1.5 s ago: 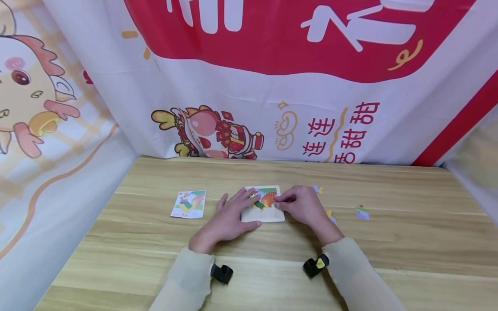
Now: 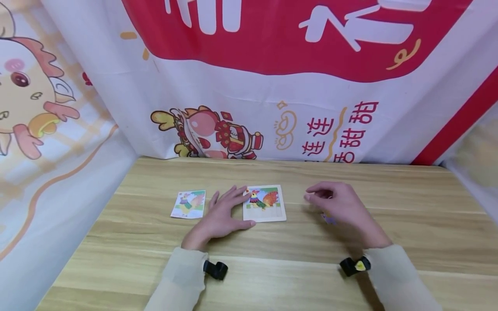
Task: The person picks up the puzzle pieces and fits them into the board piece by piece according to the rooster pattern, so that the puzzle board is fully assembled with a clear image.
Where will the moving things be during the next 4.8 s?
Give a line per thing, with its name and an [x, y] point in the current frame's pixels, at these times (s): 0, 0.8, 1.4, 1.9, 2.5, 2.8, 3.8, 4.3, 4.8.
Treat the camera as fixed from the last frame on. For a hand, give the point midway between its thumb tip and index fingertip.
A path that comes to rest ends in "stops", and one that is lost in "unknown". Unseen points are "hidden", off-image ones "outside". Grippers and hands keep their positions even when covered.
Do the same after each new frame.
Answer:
lilac and yellow corner puzzle piece: [317, 189] [317, 189] [317, 189] [314, 189] [316, 187] [310, 190] [252, 209] stops
right hand: [301, 195] [327, 208] [318, 191] [312, 191] [313, 187] [306, 185] [250, 204] [250, 207] [251, 208]

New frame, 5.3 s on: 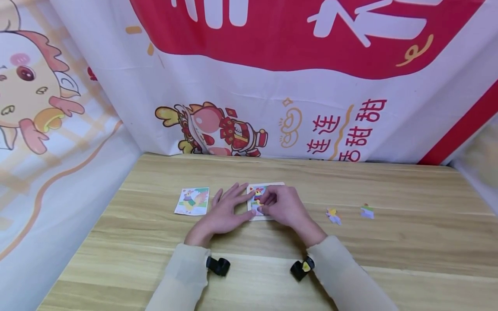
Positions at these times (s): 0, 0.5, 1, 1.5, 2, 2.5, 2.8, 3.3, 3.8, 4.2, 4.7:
right hand: [257, 206] [256, 206] [256, 207] [255, 207] [254, 211] [254, 209] [255, 210] [279, 201] [322, 208] [331, 214] [329, 216]

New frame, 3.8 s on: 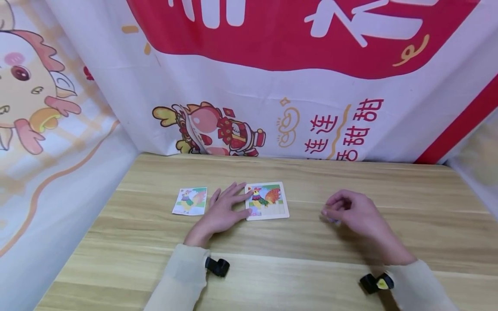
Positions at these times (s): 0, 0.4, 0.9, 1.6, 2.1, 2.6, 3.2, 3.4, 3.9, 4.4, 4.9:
yellow and blue puzzle piece: [331, 217] [331, 214] [329, 213] [329, 213] [327, 214] [324, 215] [301, 215] [289, 213] [266, 208] stops
right hand: [319, 207] [329, 213] [326, 216] [326, 214] [323, 215] [320, 214] [298, 209] [287, 207] [266, 202] stops

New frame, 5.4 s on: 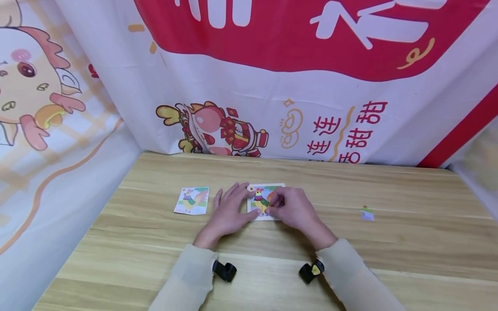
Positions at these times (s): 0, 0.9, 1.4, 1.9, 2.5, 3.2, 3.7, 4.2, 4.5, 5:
green and lilac puzzle piece: [367, 214] [367, 214] [367, 214] [367, 214] [367, 213] [368, 214] [360, 211] [320, 207] [300, 206] [282, 208]
right hand: [265, 209] [268, 208] [271, 207] [327, 204] [363, 210] [364, 212] [355, 207] [318, 202] [298, 201] [280, 202]

